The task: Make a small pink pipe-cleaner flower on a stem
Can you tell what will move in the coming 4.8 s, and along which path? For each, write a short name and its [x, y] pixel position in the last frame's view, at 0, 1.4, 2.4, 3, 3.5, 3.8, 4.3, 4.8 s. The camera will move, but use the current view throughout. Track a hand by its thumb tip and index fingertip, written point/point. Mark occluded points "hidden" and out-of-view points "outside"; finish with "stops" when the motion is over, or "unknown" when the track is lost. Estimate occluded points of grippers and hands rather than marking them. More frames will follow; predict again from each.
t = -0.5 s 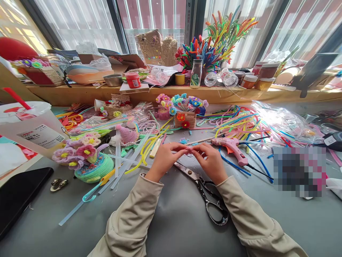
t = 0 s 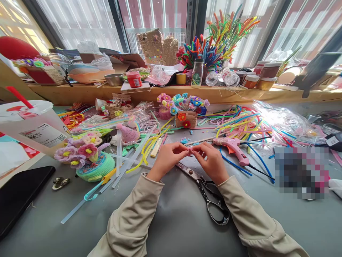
left hand: [190, 152]/[191, 152] [191, 150]/[189, 149] [188, 146]/[186, 145] [190, 152]/[189, 147] stops

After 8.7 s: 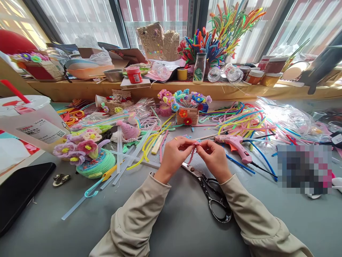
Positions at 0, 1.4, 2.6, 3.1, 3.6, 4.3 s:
small pink pipe-cleaner flower: [195, 145] [194, 144] [199, 139] [192, 139] [191, 142] [189, 144]
left hand: [196, 146]/[199, 142] [194, 144]/[196, 142] [201, 152]/[203, 148] [190, 142]/[194, 138] [193, 144]/[193, 141] [193, 147]/[193, 146]
right hand: [196, 146]/[197, 150] [196, 146]/[193, 149] [204, 138]/[201, 140] [194, 143]/[193, 144] [195, 144]/[191, 142] [195, 146]/[194, 150]

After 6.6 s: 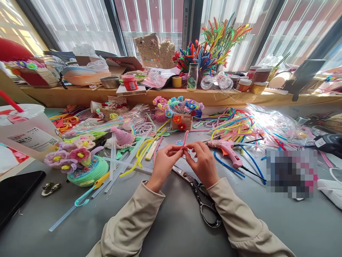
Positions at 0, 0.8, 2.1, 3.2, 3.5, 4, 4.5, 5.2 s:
left hand: [185, 151]/[185, 148] [184, 151]/[184, 149] [182, 148]/[182, 146] [184, 150]/[183, 149] [188, 153]/[186, 151] [178, 143]/[182, 158] [186, 149]/[182, 167] [185, 148]/[181, 147]
right hand: [188, 151]/[186, 148] [188, 152]/[185, 156] [187, 155]/[182, 156] [190, 150]/[189, 151] [191, 150]/[191, 152] [189, 151]/[189, 153] [190, 150]/[189, 157] [192, 147]/[192, 151]

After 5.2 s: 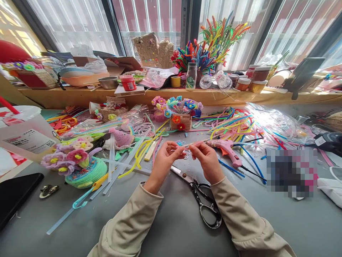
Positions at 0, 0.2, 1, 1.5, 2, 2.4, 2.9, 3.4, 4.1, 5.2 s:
small pink pipe-cleaner flower: [185, 149] [183, 150] [177, 148] [182, 153] [185, 152] [184, 152] [185, 151] [185, 152] [182, 153] [184, 148]
left hand: [184, 149]/[179, 148] [182, 149]/[184, 149] [181, 150]/[177, 142] [186, 154]/[187, 152] [189, 158]/[191, 154] [188, 158]/[191, 156] [188, 158]/[192, 163] [188, 158]/[193, 161] [182, 152]/[187, 148] [184, 154]/[184, 150]
right hand: [191, 148]/[191, 152] [188, 150]/[187, 151] [184, 153]/[182, 155] [186, 154]/[181, 148] [188, 152]/[184, 151] [188, 152]/[184, 152] [190, 154]/[186, 152] [190, 153]/[189, 153] [187, 153]/[184, 152] [189, 152]/[185, 150]

